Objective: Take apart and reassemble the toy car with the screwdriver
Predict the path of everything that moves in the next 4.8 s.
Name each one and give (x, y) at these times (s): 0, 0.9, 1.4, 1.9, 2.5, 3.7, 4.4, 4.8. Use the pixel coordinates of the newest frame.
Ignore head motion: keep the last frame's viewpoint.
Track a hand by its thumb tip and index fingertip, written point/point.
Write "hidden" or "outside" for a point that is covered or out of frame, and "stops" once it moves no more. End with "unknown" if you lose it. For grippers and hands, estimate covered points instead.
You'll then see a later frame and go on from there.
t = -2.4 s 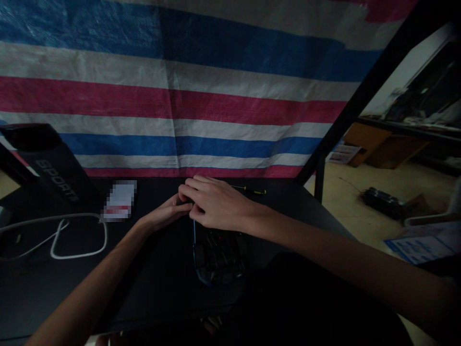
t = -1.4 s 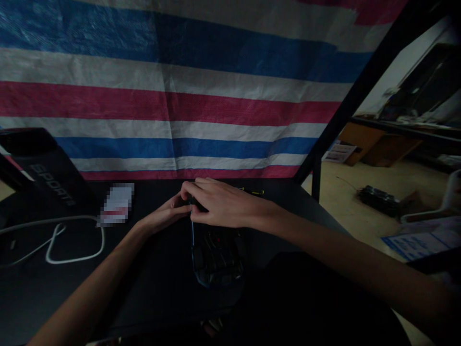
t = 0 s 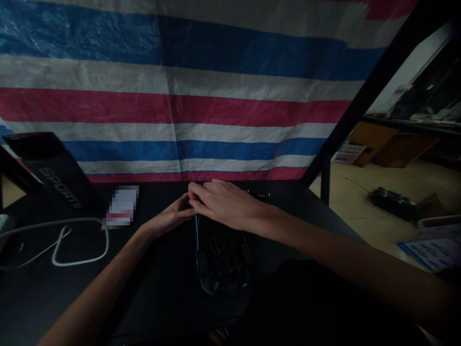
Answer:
blue and black toy car: (222, 248) (220, 245) (219, 249) (219, 238) (221, 234) stops
black-handled screwdriver: hidden (199, 201) (195, 204) (218, 180) (256, 216) stops
right hand: (192, 203)/(195, 201) (203, 212)/(193, 203) (191, 209)/(186, 204) (215, 168)/(211, 171) (246, 206)/(245, 205) (251, 198)/(248, 201) stops

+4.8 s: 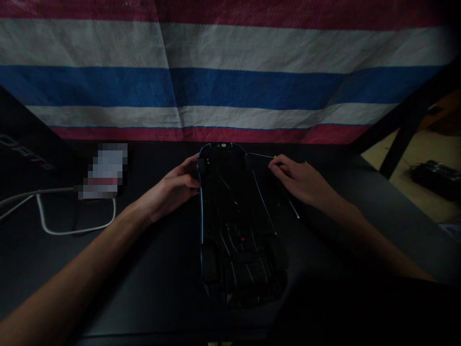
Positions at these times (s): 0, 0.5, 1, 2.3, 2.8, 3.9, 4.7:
blue and black toy car: (234, 216) (234, 216) (234, 216) (226, 220) (231, 219) (233, 221) (232, 223)
left hand: (198, 187)/(211, 157) (198, 187)/(210, 155) (199, 186)/(211, 154) (197, 182)/(198, 143) (197, 179)/(199, 143) (198, 177)/(201, 147) (206, 187)/(204, 148)
right hand: (272, 169)/(271, 171) (272, 170)/(271, 172) (273, 171)/(271, 171) (179, 162)/(205, 139) (187, 161)/(205, 143) (219, 139)/(229, 132) (269, 170)/(269, 167)

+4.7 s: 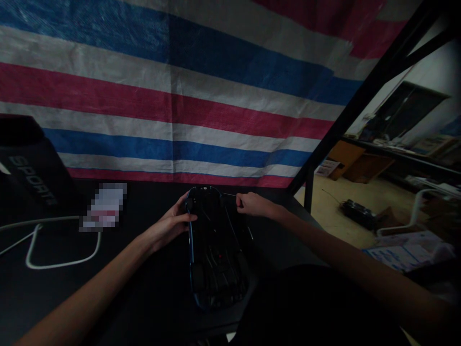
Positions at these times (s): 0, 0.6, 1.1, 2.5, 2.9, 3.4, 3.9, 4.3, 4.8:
blue and black toy car: (214, 245) (215, 253) stops
black-handled screwdriver: (245, 220) (200, 204) (195, 204) (201, 206) (204, 206) (207, 206) (207, 206) (205, 207) (203, 208)
left hand: (197, 218)/(196, 191) (196, 217)/(198, 194) (196, 217)/(196, 201) (197, 217)/(198, 202) (197, 217)/(199, 200) (198, 216)/(199, 201) (198, 217)/(199, 202) (197, 218)/(198, 203) (197, 217)/(196, 206)
right hand: (239, 207)/(239, 205) (193, 205)/(196, 207) (190, 209)/(188, 207) (193, 213)/(192, 211) (195, 211)/(194, 211) (194, 209)/(196, 211) (197, 208)/(198, 210) (195, 211)/(193, 210) (195, 214)/(191, 212)

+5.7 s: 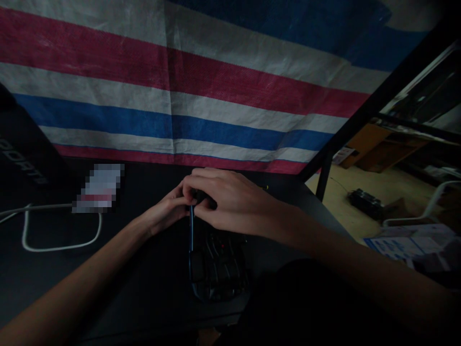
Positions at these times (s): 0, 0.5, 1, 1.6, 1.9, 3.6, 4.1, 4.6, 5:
blue and black toy car: (215, 246) (217, 243) (217, 247) (216, 242) hidden (213, 233) (215, 234) (214, 234) (218, 237)
black-handled screwdriver: (203, 199) (203, 190) (194, 199) (193, 191) (194, 197) (254, 211) stops
left hand: (198, 202)/(195, 191) (197, 202)/(197, 186) (193, 205)/(185, 203) (195, 200)/(197, 194) unknown
right hand: (204, 203)/(191, 206) (195, 195)/(186, 194) (206, 207)/(183, 215) (196, 201)/(174, 201) (188, 198)/(169, 190) unknown

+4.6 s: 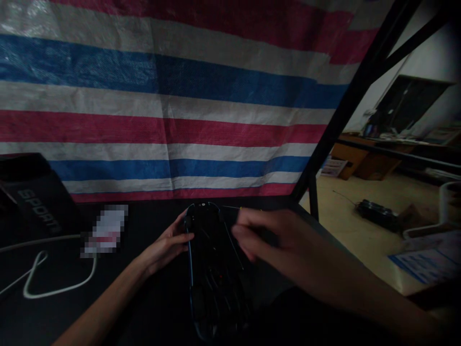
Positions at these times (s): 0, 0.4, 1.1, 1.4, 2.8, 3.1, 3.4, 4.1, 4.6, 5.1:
blue and black toy car: (215, 267) (218, 270) (220, 269) (220, 269) (219, 273) (219, 278) stops
black-handled screwdriver: (248, 239) (248, 239) (248, 239) (248, 239) (205, 224) (205, 232) stops
right hand: (227, 246)/(226, 245) (182, 224)/(197, 205) (182, 221)/(196, 201) (188, 217)/(198, 199) (194, 223)/(201, 222) (197, 239)/(192, 233) (198, 240)/(193, 233) (196, 237)/(194, 234) (198, 237)/(194, 233) (194, 239)/(191, 236)

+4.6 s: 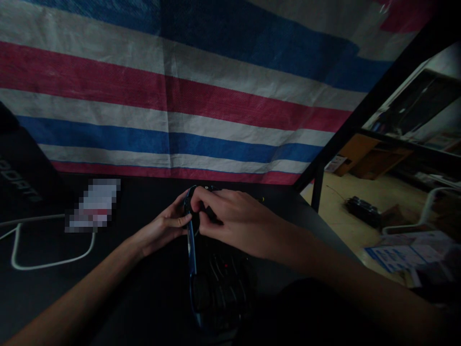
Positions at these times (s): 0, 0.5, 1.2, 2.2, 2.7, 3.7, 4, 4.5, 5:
black-handled screwdriver: (210, 214) (208, 217) (210, 224) (208, 219) (208, 208) (204, 210) (205, 207) (208, 200) (206, 206)
right hand: (200, 221)/(195, 216) (195, 222)/(191, 219) (203, 229)/(192, 226) (218, 219)/(201, 235) (192, 210)/(178, 218) (216, 223)/(193, 222) (211, 225)/(200, 200) (218, 216)/(205, 190) (208, 215)/(195, 192)

